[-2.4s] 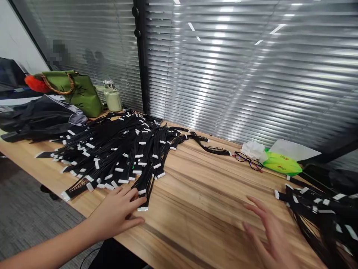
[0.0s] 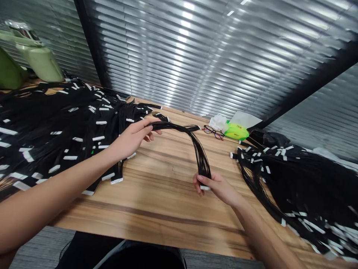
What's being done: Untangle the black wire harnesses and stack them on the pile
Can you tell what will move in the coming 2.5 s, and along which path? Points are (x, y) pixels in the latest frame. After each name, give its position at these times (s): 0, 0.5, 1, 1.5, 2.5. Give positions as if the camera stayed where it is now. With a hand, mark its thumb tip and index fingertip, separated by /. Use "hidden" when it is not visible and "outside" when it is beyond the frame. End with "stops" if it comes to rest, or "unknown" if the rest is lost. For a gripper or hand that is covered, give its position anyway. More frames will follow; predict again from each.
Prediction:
black wire harness with white connectors: (187, 132) (185, 145) (184, 153) (182, 158) (156, 158)
left hand: (157, 125)/(161, 124) (178, 165)/(184, 167) (181, 163)/(180, 179) unknown
right hand: (197, 175)/(194, 184) (182, 160)/(175, 176) (183, 165)/(169, 181) (174, 185)/(173, 190) (170, 181)/(173, 198)

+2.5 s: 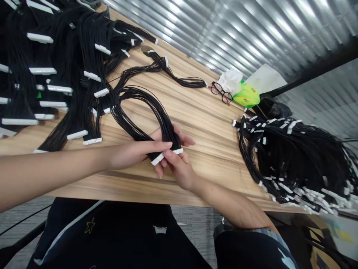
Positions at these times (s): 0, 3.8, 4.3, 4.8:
black wire harness with white connectors: (143, 116) (183, 121) (181, 121) (180, 122)
right hand: (163, 149)/(164, 166) (186, 149)/(179, 148) stops

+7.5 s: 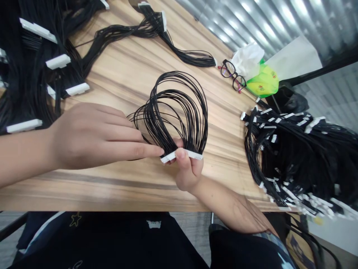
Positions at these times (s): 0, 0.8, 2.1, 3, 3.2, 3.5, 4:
right hand: (176, 152)/(170, 150) (185, 142)/(176, 145) (171, 148)/(161, 155) (183, 147)/(171, 146) (181, 148)/(171, 147) (179, 150)/(170, 149) (170, 155)/(164, 161)

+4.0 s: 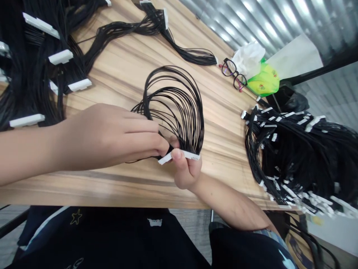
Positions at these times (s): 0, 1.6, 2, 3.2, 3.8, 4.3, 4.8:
right hand: (172, 151)/(165, 157) (183, 139)/(173, 142) (181, 139)/(168, 144) (180, 139)/(167, 150) (174, 143)/(163, 153) (187, 135)/(176, 142) (179, 142)/(174, 142)

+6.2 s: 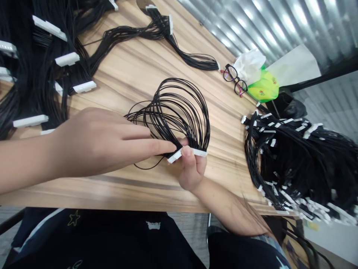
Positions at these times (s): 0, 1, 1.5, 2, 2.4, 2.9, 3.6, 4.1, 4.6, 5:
left hand: (152, 159)/(166, 141) (132, 141)/(171, 149) (161, 152)/(160, 150) (145, 197)/(119, 181) (140, 133)/(167, 140) (158, 143)/(163, 141) (152, 167)/(137, 163) (139, 132)/(173, 141) (146, 135)/(170, 142) (160, 148)/(147, 148)
right hand: (184, 147)/(172, 148) (181, 150)/(170, 154) (173, 157)/(162, 166) (192, 136)/(178, 149) (185, 144)/(171, 151) (178, 148)/(169, 154) (191, 138)/(179, 147) (185, 142)/(174, 147) (181, 146)/(172, 150) (179, 149)/(166, 157)

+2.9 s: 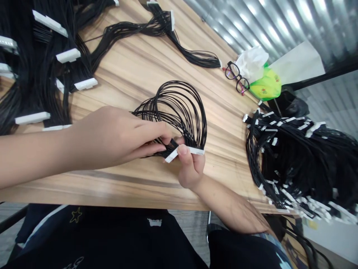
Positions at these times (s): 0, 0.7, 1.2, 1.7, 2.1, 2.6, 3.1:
left hand: (159, 141)/(165, 138) (154, 165)/(139, 160) (141, 130)/(175, 138) (148, 133)/(171, 140) (162, 145)/(149, 145) (150, 149)/(151, 153) (145, 133)/(167, 143)
right hand: (180, 146)/(170, 152) (193, 136)/(180, 144) (187, 140)/(175, 145) (183, 143)/(173, 148) (180, 147)/(167, 155) (186, 144)/(170, 152) (179, 149)/(167, 155)

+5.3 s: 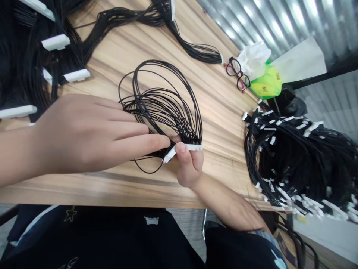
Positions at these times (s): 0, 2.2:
black wire harness with white connectors: (165, 112) (163, 120)
right hand: (178, 144)/(161, 160) (165, 145)/(157, 162)

